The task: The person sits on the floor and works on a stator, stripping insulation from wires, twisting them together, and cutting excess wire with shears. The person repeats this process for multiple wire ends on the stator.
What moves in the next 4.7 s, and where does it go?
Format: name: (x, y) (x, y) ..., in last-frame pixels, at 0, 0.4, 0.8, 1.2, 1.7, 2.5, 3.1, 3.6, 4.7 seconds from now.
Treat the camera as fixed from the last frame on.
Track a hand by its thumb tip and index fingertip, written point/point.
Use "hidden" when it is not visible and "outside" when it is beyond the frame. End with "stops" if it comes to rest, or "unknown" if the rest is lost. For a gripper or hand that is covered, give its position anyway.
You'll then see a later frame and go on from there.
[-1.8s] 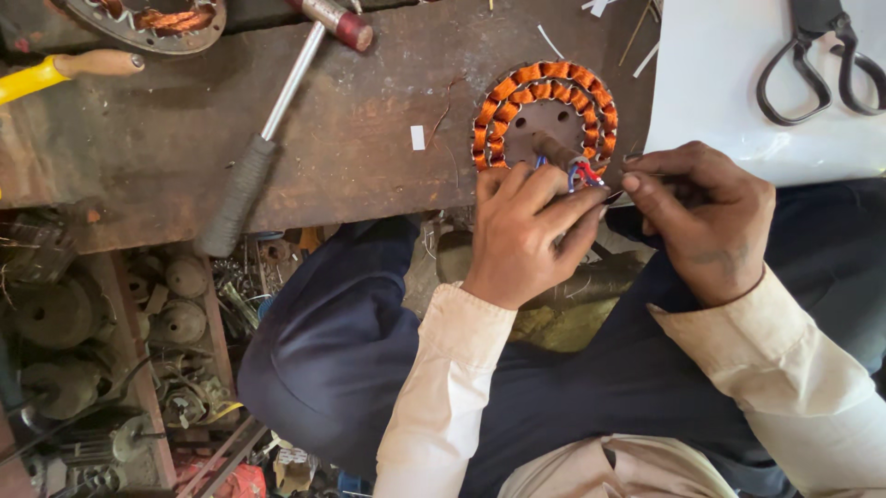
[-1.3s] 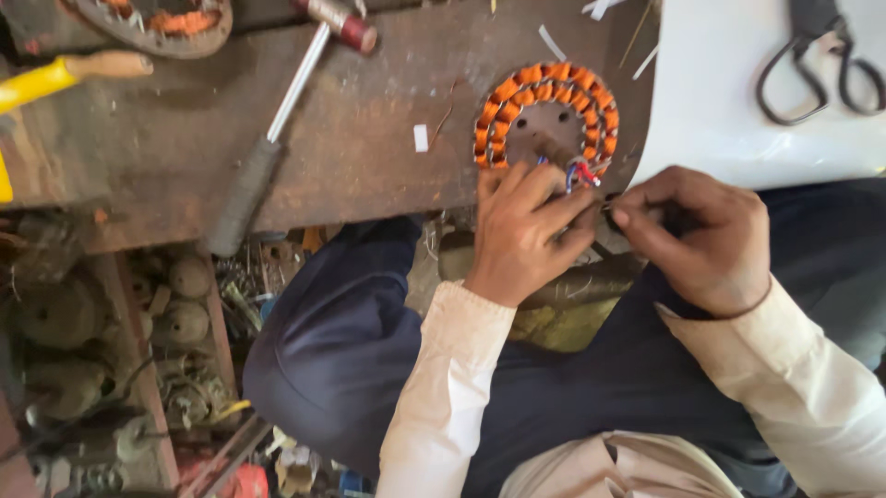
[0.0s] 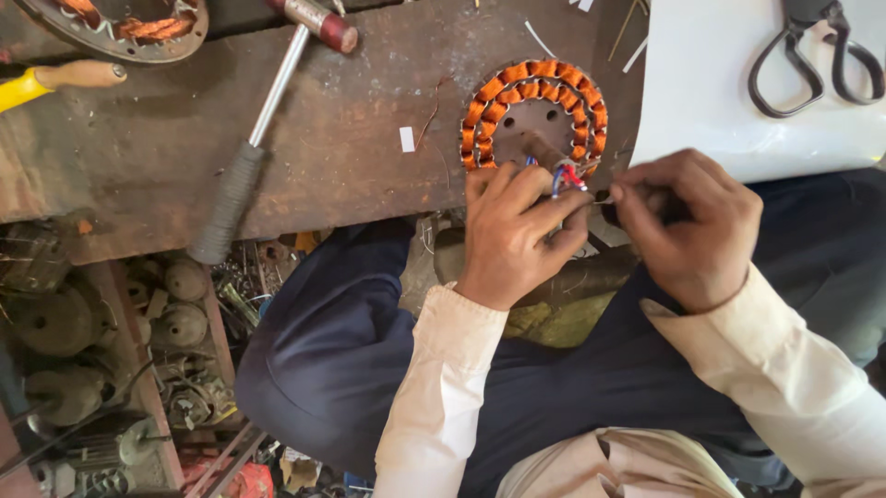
copper-wound stator with lead wires: (533, 127) (531, 131) (528, 128) (531, 132) (527, 134) (527, 133) (523, 153) (548, 143) (514, 120)
large black shears: (811, 21) (811, 21) (811, 21) (812, 27) (757, 303) (612, 322) (810, 100) (769, 28) (761, 37)
left hand: (577, 216)/(585, 200) (585, 210)/(585, 203) (580, 209)/(585, 194) (571, 218)/(591, 189) (584, 212)/(586, 207) (589, 212)/(585, 207) (529, 218)/(528, 199) (591, 145)/(592, 105) (609, 132)/(579, 116)
right hand: (616, 199)/(623, 190) (608, 216)/(614, 207) (734, 148)/(740, 138) (801, 104)/(836, 62) (752, 349)/(737, 291) (583, 362)/(590, 311) (753, 151)/(840, 106) (767, 80)/(794, 38) (565, 161)/(583, 147)

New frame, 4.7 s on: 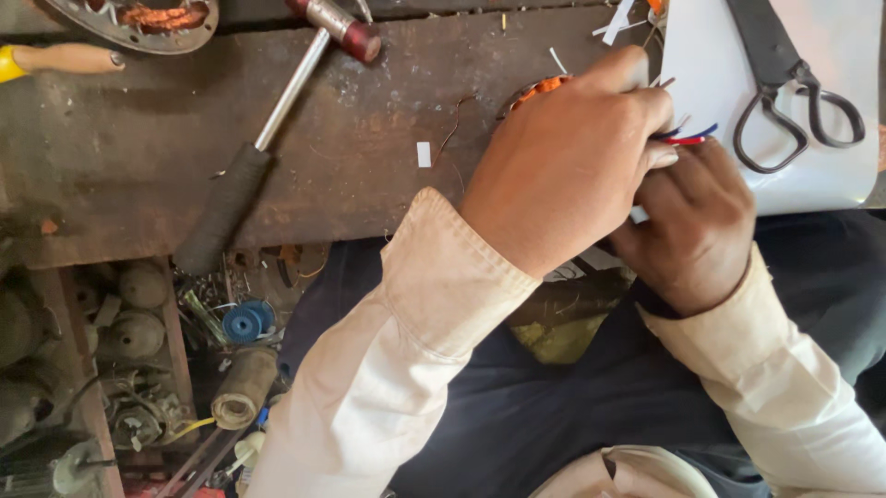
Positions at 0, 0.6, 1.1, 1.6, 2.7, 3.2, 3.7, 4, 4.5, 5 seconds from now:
copper-wound stator with lead wires: (568, 142) (564, 143) (553, 149) (552, 149) (583, 160) (583, 160) (577, 155) stops
thin metal stripping blade: hidden hidden hidden hidden (676, 298) (615, 274) (623, 252) (620, 254) (615, 249) (614, 250)
left hand: (669, 158)/(637, 142) (671, 150)/(647, 139) (667, 160)/(644, 135) (663, 166)/(644, 142) (585, 294)/(602, 289) (582, 282)/(590, 263) (572, 239)/(600, 215) (581, 234)/(603, 213) stops
right hand: (606, 185)/(629, 172) (614, 188)/(634, 189) (608, 213)/(608, 198) (624, 165)/(619, 130) (650, 284)/(663, 271) (621, 286)/(614, 257) (626, 256)/(626, 243) (625, 259)/(627, 244) (621, 255)/(626, 243) (613, 254)/(614, 240)

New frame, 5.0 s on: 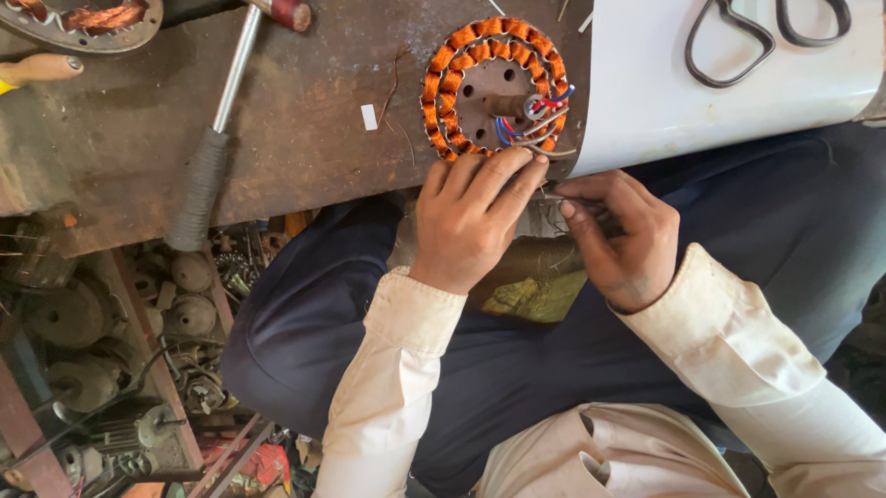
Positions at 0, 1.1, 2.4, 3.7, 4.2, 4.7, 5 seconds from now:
thin metal stripping blade: (570, 198) (577, 198) (575, 188) (578, 186) (584, 176) stops
left hand: (521, 185)/(540, 156) (531, 193)/(542, 169) (522, 181)/(553, 143) (536, 183)/(542, 164) (528, 179)/(543, 151) stops
right hand: (570, 203)/(569, 187) (578, 198)/(581, 191) (575, 191)/(576, 178) (569, 177)/(576, 176) (575, 179)/(583, 166) (573, 176)/(579, 172) (576, 178)/(583, 164)

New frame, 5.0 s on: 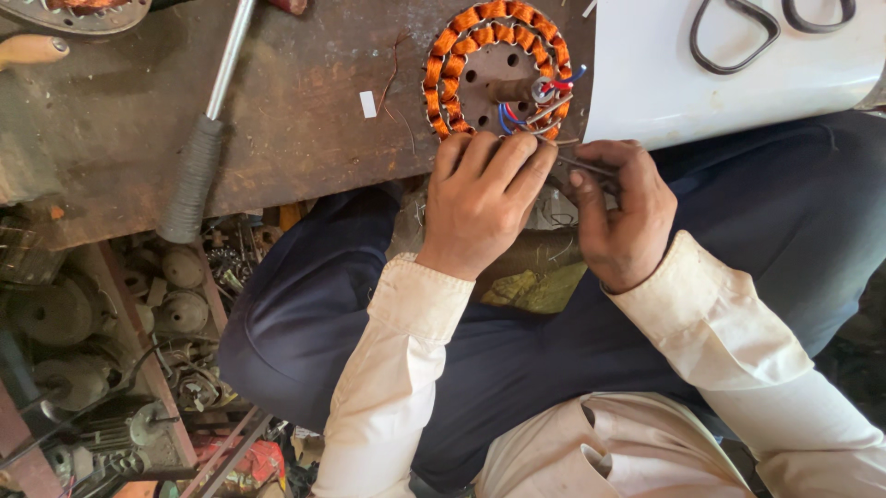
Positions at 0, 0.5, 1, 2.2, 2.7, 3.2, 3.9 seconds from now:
thin metal stripping blade: (584, 165) (580, 164) (577, 175) (569, 162) (563, 153) (556, 149) hidden
left hand: (538, 169)/(548, 144) (538, 167)/(546, 141) (538, 172)/(549, 145) (527, 159)/(512, 131) (521, 169)/(518, 132) (528, 160)/(513, 132) (538, 184)/(549, 153)
right hand: (582, 169)/(589, 155) (574, 167)/(576, 156) (565, 172)/(578, 154) (554, 164)/(574, 150) (547, 154)/(568, 148) (562, 173)/(586, 148) (572, 179)/(577, 167)

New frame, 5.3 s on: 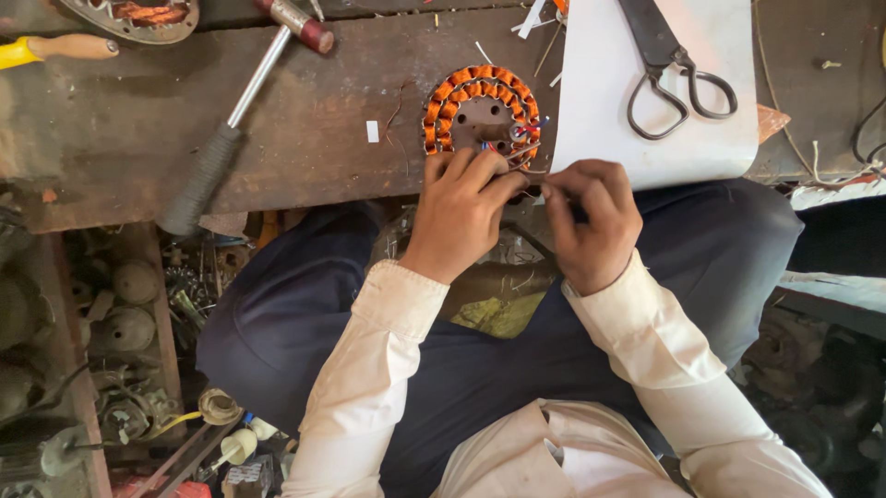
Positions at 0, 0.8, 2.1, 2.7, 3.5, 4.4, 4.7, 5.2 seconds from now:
left hand: (500, 197)/(518, 183) (517, 184)/(520, 177) (513, 188)/(515, 173) (515, 187)/(516, 179) (517, 192)/(517, 183) stops
right hand: (550, 189)/(555, 181) (537, 193)/(545, 186) (542, 180)/(545, 177) (533, 205)/(539, 202) (542, 190)/(548, 185) (551, 181)/(557, 179) (551, 184)/(556, 184) (550, 199)/(553, 199)

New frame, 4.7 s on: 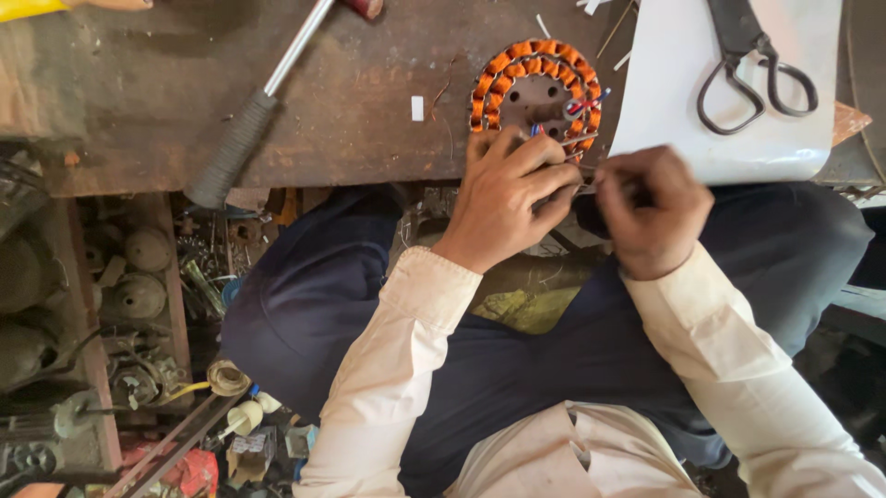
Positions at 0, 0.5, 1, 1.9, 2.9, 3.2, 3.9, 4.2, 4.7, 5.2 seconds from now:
right hand: (601, 179)/(608, 179) (600, 195)/(604, 195) (584, 203)/(592, 198) (594, 190)/(599, 186) (602, 206)/(603, 202) (604, 199)/(607, 199) (601, 205)/(607, 201) (615, 190)/(630, 173) (602, 184)/(605, 190) (611, 169)/(595, 193)

